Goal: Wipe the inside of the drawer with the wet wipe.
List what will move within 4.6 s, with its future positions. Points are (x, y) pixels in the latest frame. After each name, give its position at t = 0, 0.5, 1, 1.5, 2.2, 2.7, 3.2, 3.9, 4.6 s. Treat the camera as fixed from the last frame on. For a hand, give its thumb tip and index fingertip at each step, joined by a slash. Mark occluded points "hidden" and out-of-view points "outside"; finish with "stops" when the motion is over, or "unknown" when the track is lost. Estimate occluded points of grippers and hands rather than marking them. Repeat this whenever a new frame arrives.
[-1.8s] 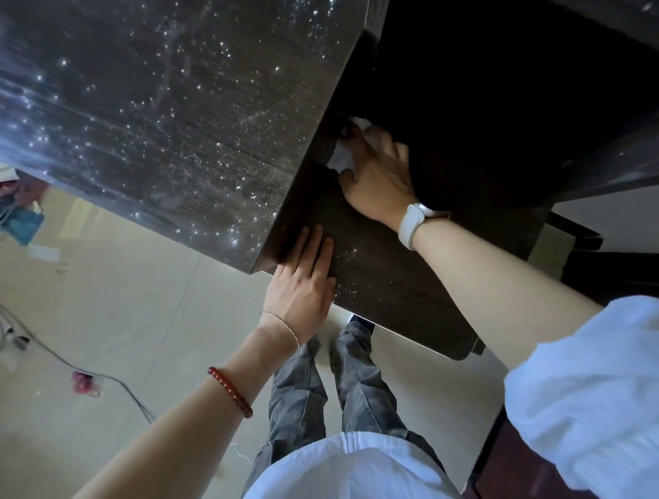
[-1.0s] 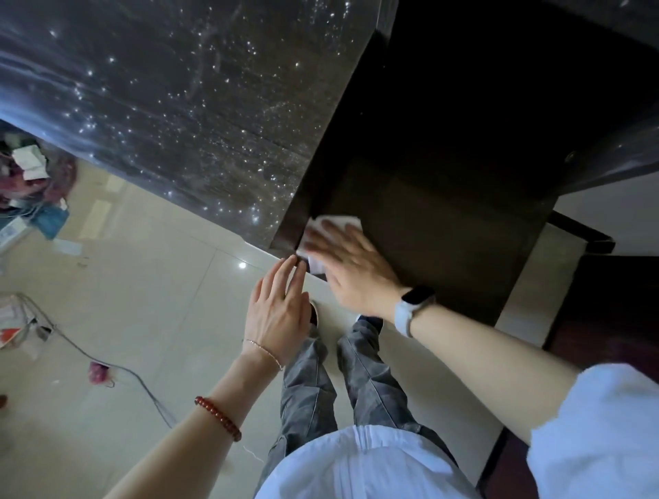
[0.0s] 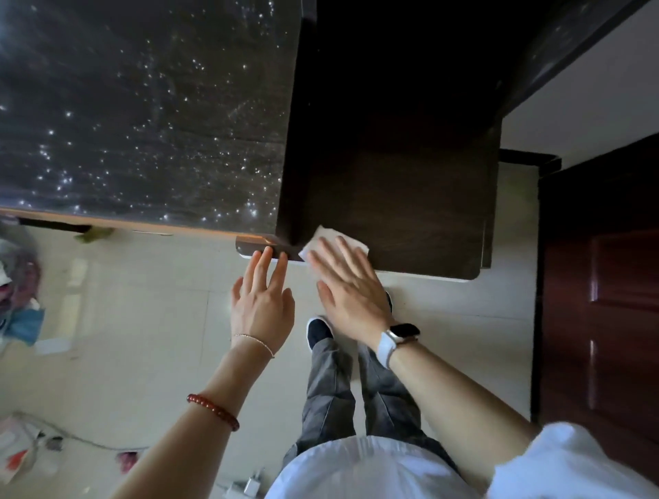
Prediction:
white wet wipe: (333, 251) (366, 223) (400, 227) (488, 156) (496, 142) (425, 231) (350, 175) (296, 256) (248, 259)
left hand: (285, 287)/(281, 253) (293, 285)/(282, 247) (324, 300)/(318, 267) (405, 258)/(388, 211) (413, 244)/(385, 198) (413, 257)/(400, 230) (386, 196)/(365, 165) (309, 285)/(309, 251) (275, 276)/(263, 251)
right hand: (323, 277)/(311, 247) (349, 244)/(340, 222) (391, 253)/(374, 221) (479, 174)/(480, 138) (487, 166)/(478, 137) (474, 196)/(452, 183) (451, 230)/(454, 198) (396, 258)/(399, 222) (403, 258)/(400, 221)

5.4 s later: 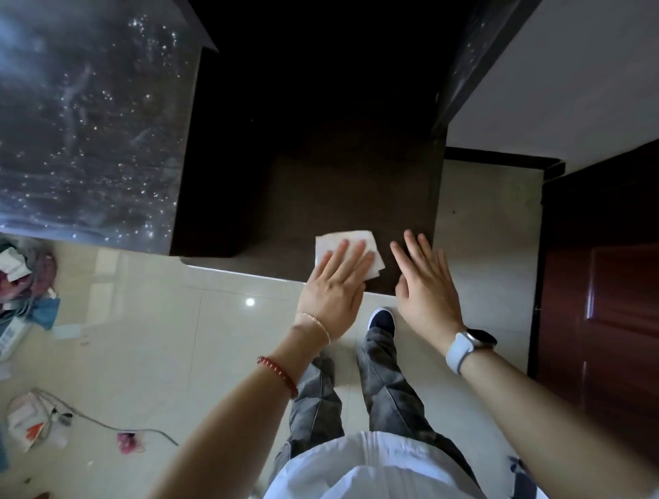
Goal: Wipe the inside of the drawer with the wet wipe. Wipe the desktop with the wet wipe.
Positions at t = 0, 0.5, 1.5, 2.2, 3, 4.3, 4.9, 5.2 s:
white wet wipe: (348, 255) (223, 275) (186, 255) (355, 288) (76, 167) (125, 39) outside outside
left hand: (361, 284)/(369, 253) (242, 293)/(238, 262) (192, 256)/(188, 256) (342, 289)/(349, 284) (40, 153)/(57, 148) (17, 25)/outside (16, 24)/outside outside
right hand: (406, 277)/(395, 243) (323, 281)/(323, 245) (305, 296)/(297, 257) (386, 303)/(385, 274) (58, 137)/(74, 124) (87, 83)/(149, 69) outside outside

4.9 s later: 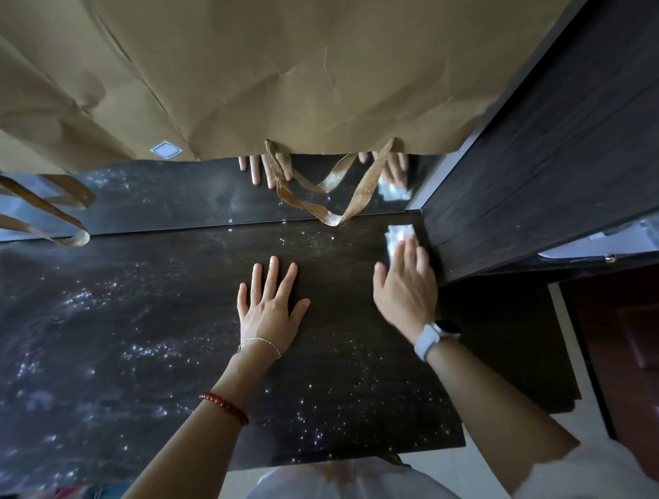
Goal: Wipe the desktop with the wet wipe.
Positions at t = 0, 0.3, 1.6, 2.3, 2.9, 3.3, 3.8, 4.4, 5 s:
white wet wipe: (402, 244) (293, 236) (292, 235) (294, 230) (252, 231) (307, 227) (409, 226) (405, 275) (416, 398)
left hand: (304, 295)/(290, 259) (250, 284)/(249, 265) (197, 289)/(194, 265) (219, 282)/(222, 257) (213, 283)/(221, 260) (218, 281)/(221, 258) (314, 290)/(313, 257) (320, 295)/(317, 262) (320, 294)/(318, 262)
right hand: (379, 267)/(402, 249) (287, 257)/(292, 225) (289, 254)/(299, 226) (284, 248)/(295, 224) (263, 249)/(253, 225) (305, 253)/(305, 229) (395, 245)/(418, 228) (398, 295)/(400, 270) (427, 430)/(409, 391)

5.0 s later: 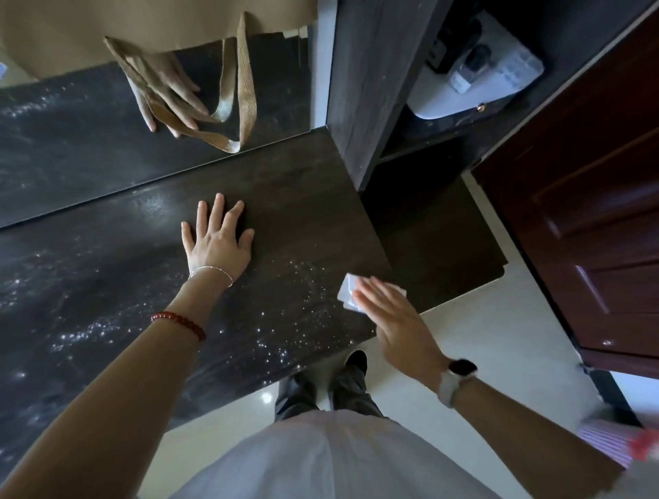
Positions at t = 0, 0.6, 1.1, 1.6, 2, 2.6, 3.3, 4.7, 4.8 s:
white wet wipe: (362, 293) (377, 303) (276, 345) (216, 352) (223, 314) (215, 266) (168, 314) (146, 424) (115, 437)
left hand: (248, 228)/(238, 199) (253, 251)/(243, 225) (230, 264)/(229, 236) (221, 265)/(228, 239) (202, 248)/(200, 216) (186, 247)/(198, 220) (155, 299)/(160, 274) (171, 416)/(141, 396) (144, 430)/(108, 416)
right hand: (379, 316)/(355, 289) (398, 332)/(378, 301) (302, 371)/(277, 337) (249, 370)/(224, 346) (255, 336)/(232, 308) (237, 290)/(217, 266) (252, 313)/(238, 288) (318, 318)/(313, 286) (310, 327)/(308, 294)

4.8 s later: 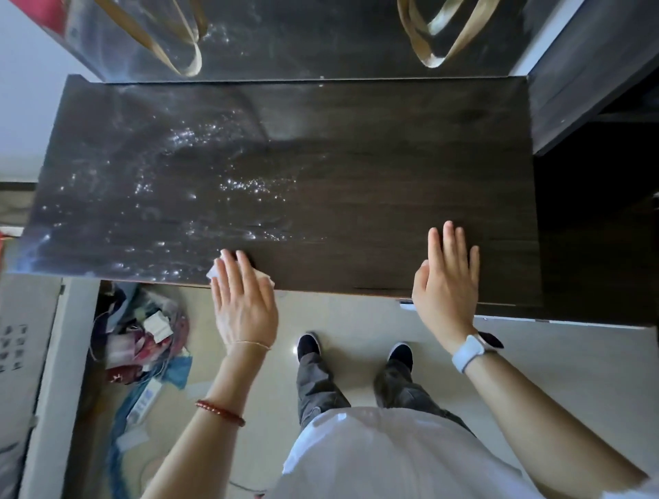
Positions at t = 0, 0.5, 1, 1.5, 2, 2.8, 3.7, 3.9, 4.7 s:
white wet wipe: (238, 273) (164, 245) (217, 260) (152, 263) (22, 250) (71, 209) (109, 183) (193, 189) (287, 199)
left hand: (260, 278)/(237, 256) (176, 247)/(163, 220) (224, 277)/(223, 249) (163, 274)/(160, 248) (22, 245)/(13, 223) (84, 218)/(82, 187) (128, 189)/(113, 160) (213, 200)/(202, 164) (279, 179)/(277, 180)
right hand: (430, 262)/(435, 235) (375, 265)/(387, 236) (308, 267)/(330, 242) (249, 271)/(273, 245) (169, 264)/(199, 240) (171, 261)/(198, 235) (244, 271)/(246, 239) (293, 273)/(294, 235) (308, 202)/(313, 175)

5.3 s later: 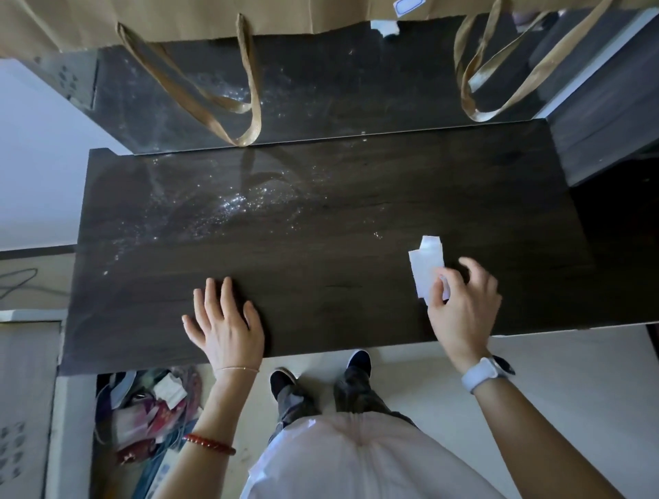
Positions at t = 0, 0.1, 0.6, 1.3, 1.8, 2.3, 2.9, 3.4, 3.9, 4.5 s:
white wet wipe: (429, 270) (428, 266) (366, 211) (322, 296) (316, 306) (286, 295) (274, 217) (282, 167) (289, 155) (255, 233)
left hand: (247, 303)/(227, 284) (245, 307)/(222, 286) (238, 288)/(215, 264) (226, 296)/(217, 268) (207, 313)/(207, 280) (196, 301)/(182, 268) (219, 272)/(189, 252) (220, 266)/(186, 252) stops
right hand: (443, 285)/(442, 277) (437, 285)/(435, 269) (348, 235)/(366, 209) (321, 328)/(316, 297) (310, 325)/(316, 298) (302, 332)/(287, 292) (276, 241)/(277, 214) (283, 186)/(281, 167) (294, 176)/(287, 160) (274, 258)/(265, 232)

